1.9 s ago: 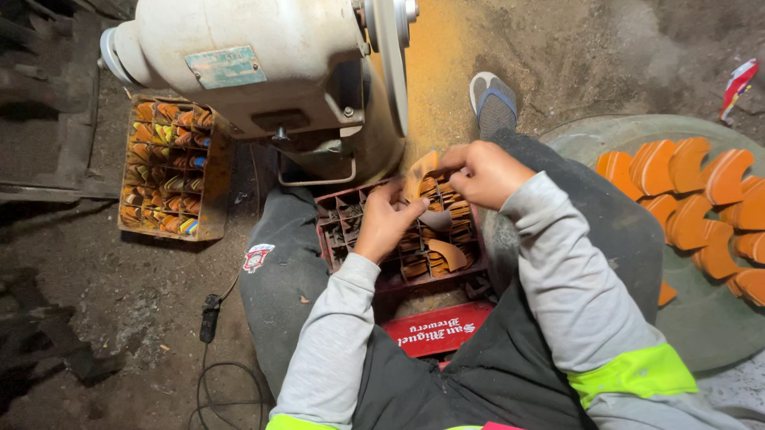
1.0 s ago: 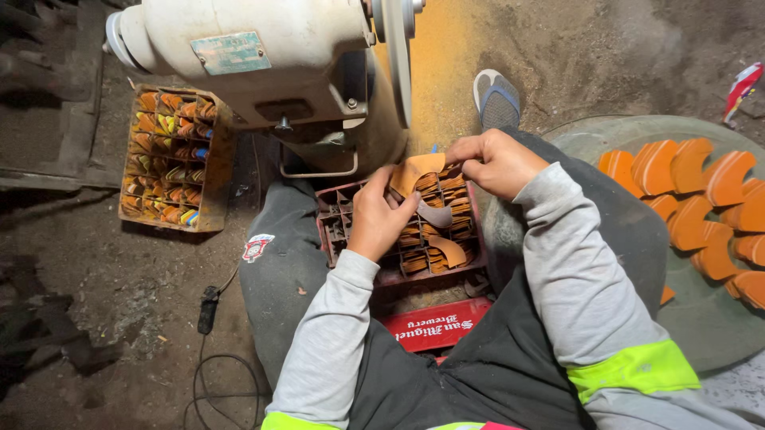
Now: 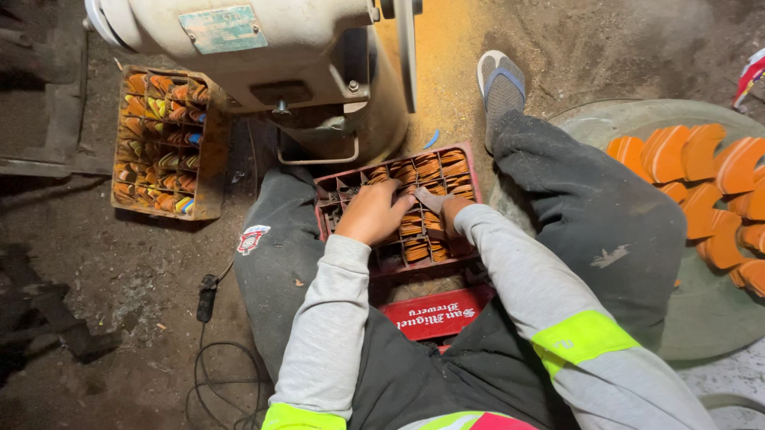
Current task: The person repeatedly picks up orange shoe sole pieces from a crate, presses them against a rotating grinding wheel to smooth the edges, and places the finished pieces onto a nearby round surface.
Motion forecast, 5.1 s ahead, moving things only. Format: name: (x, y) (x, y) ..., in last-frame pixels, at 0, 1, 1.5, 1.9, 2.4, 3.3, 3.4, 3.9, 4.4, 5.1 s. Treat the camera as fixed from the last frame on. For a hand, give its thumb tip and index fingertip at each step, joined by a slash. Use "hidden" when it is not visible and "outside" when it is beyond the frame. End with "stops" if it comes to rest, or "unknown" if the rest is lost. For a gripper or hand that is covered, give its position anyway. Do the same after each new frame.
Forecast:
curved orange sole piece with a grey face: (429, 199) (431, 127) (414, 98) (422, 131) (418, 133) (424, 151) (433, 148) (430, 124) (418, 137) (417, 136)
left hand: (411, 197)/(398, 187) (440, 167)/(419, 133) (422, 139)/(426, 126) (430, 165)/(416, 138) (427, 169)/(423, 149) (435, 175)/(426, 164) (451, 191)/(440, 176) (435, 154)/(434, 141) (430, 160)/(430, 158) (429, 166)/(431, 168)
right hand: (445, 230)/(438, 218) (439, 144)/(443, 120) (436, 123)/(415, 89) (453, 138)/(431, 120) (449, 148)/(423, 126) (433, 176)/(424, 146) (439, 162)/(432, 137) (452, 108)/(442, 96) (455, 134)/(425, 115) (453, 149)/(425, 129)

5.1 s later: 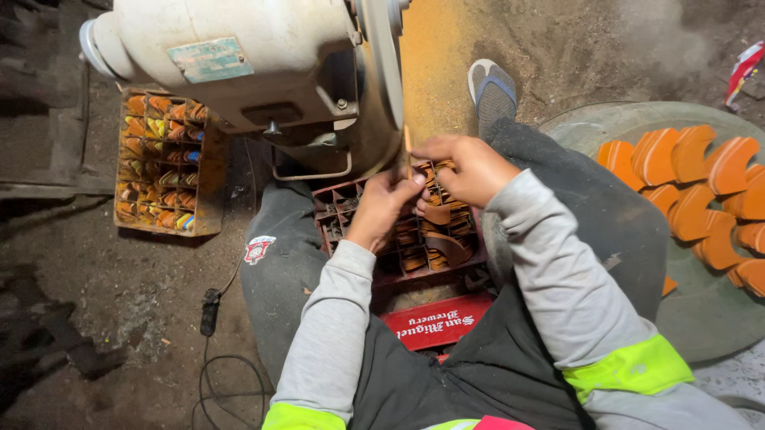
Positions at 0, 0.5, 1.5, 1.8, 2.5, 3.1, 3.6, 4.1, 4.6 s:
curved orange sole piece with a grey face: (408, 149) (403, 113) (420, 164) hidden hidden hidden hidden hidden hidden
curved orange sole piece: (435, 214) (435, 214) (435, 214) (435, 214) (414, 207) (423, 182) (418, 134) (412, 151) (403, 117)
left hand: (421, 178)/(424, 180) (417, 146)/(423, 143) (411, 183)/(397, 166) (411, 216)/(394, 188) (418, 218)/(403, 198) (413, 177)/(409, 177) (420, 169)/(429, 158) (414, 183)/(415, 160) (409, 158)/(415, 143)
right hand: (444, 161)/(415, 142) (429, 136)/(409, 117) (436, 146)/(431, 160) (443, 213)/(439, 208) (426, 212)/(426, 197) (445, 168)/(435, 161) (424, 132)/(423, 112) (434, 161)/(413, 141) (423, 140)/(405, 105)

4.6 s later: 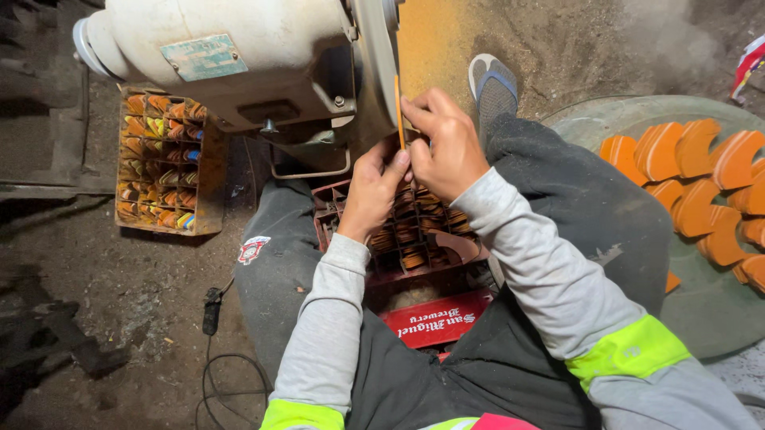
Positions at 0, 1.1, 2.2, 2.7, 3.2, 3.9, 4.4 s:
curved orange sole piece: (399, 113) (423, 155) (411, 152) (402, 128) (399, 101) (418, 162) (409, 120)
left hand: (408, 155)/(414, 139) (448, 198)/(433, 194) (423, 174)/(411, 160) (411, 158)/(418, 167) (404, 133)/(415, 143) (414, 176)/(387, 141) (419, 154)/(421, 140)
right hand: (422, 136)/(403, 101) (437, 161)/(427, 130) (447, 157)/(421, 148) (436, 146)/(408, 125) (429, 124)/(407, 107) (440, 158)/(434, 153) (432, 126)/(418, 103)

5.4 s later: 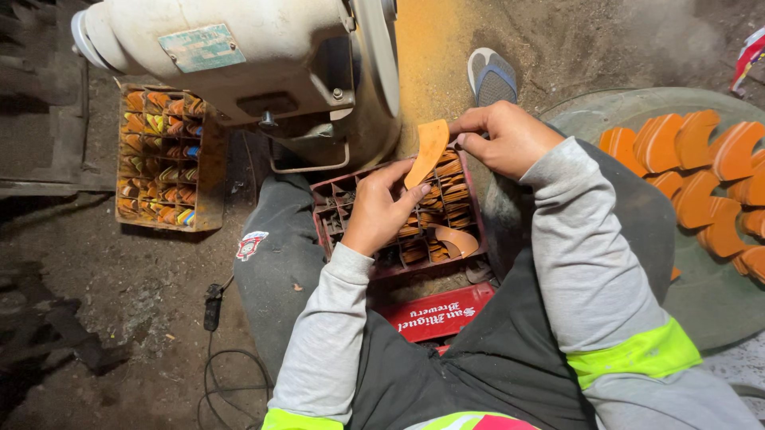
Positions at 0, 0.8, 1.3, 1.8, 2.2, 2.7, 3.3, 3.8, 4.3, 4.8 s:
curved orange sole piece: (428, 152) (415, 162) (424, 189) (435, 220) hidden hidden hidden hidden hidden hidden
stack of orange sole pieces: hidden hidden hidden hidden hidden hidden (424, 223) (422, 214) (402, 224) (679, 226)
left hand: (426, 190)/(416, 161) (416, 195)/(408, 172) (417, 215)/(418, 191) (383, 179)/(378, 168) (402, 195)/(393, 192) (429, 194)/(419, 186) (417, 197)/(423, 206) (403, 178)/(419, 173) (385, 193)/(395, 187) (405, 197)/(414, 179)
right hand: (460, 141)/(445, 131) (452, 172)/(423, 156) (453, 181)/(428, 166) (447, 219)/(441, 212) (451, 237)/(451, 216) (434, 230)/(451, 204) (421, 234)/(433, 207) (410, 202)/(418, 186) (400, 240)/(415, 222) (634, 254)/(668, 258)

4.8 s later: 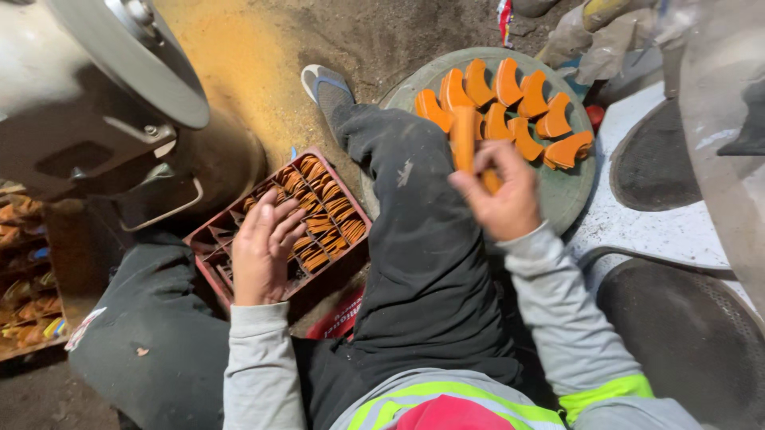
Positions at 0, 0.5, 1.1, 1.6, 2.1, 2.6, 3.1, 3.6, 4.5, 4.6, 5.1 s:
stack of orange sole pieces: (464, 141) (489, 174) (499, 182) (509, 189) stops
left hand: (265, 207)/(274, 191) (294, 217)/(300, 210) (291, 212)/(282, 196) (273, 238)/(271, 230) (268, 269)/(264, 257) (273, 270)/(272, 260) (273, 279)/(278, 262) (285, 266)/(275, 273) (289, 275)/(276, 274) (287, 273)/(276, 273) (276, 267)/(277, 271)
right hand: (458, 178)/(480, 171) (487, 192)/(502, 184) (461, 137)/(471, 142) (324, 241)/(324, 236) (311, 222)/(313, 215) (304, 224)/(302, 218) (303, 227)/(303, 220) (303, 230)/(306, 222) stops

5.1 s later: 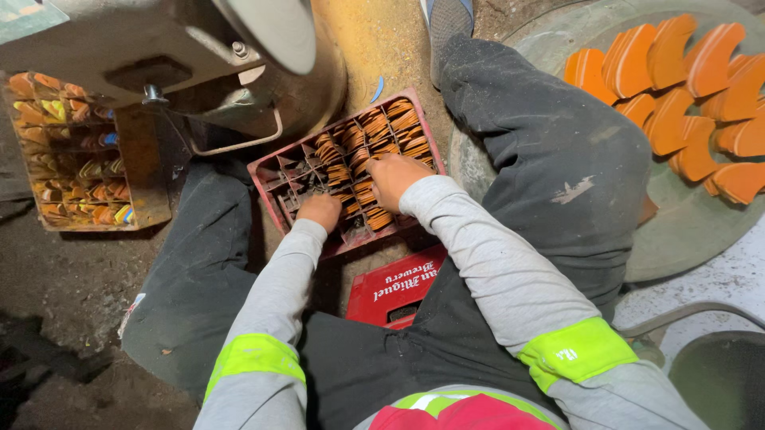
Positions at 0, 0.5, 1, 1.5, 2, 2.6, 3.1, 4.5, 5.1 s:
small stack of orange sole pieces: hidden hidden (355, 186) (366, 162) (365, 162) (365, 159) (353, 175) (330, 184) (375, 156)
left hand: (334, 203)/(334, 206) (335, 209)/(332, 215) (342, 193)/(339, 184) (355, 207)/(340, 206) (351, 204)/(344, 198) (361, 206)/(340, 198) (360, 225)/(331, 233) (311, 173)/(319, 157) (330, 188)/(328, 180)
right hand: (376, 186)/(378, 176) (377, 185)/(378, 176) (360, 200)/(362, 189) (373, 175)/(370, 158) (375, 176)/(373, 161) (371, 174)/(371, 156) (356, 190)/(358, 175) (336, 193)/(336, 171) (380, 175)/(375, 145)

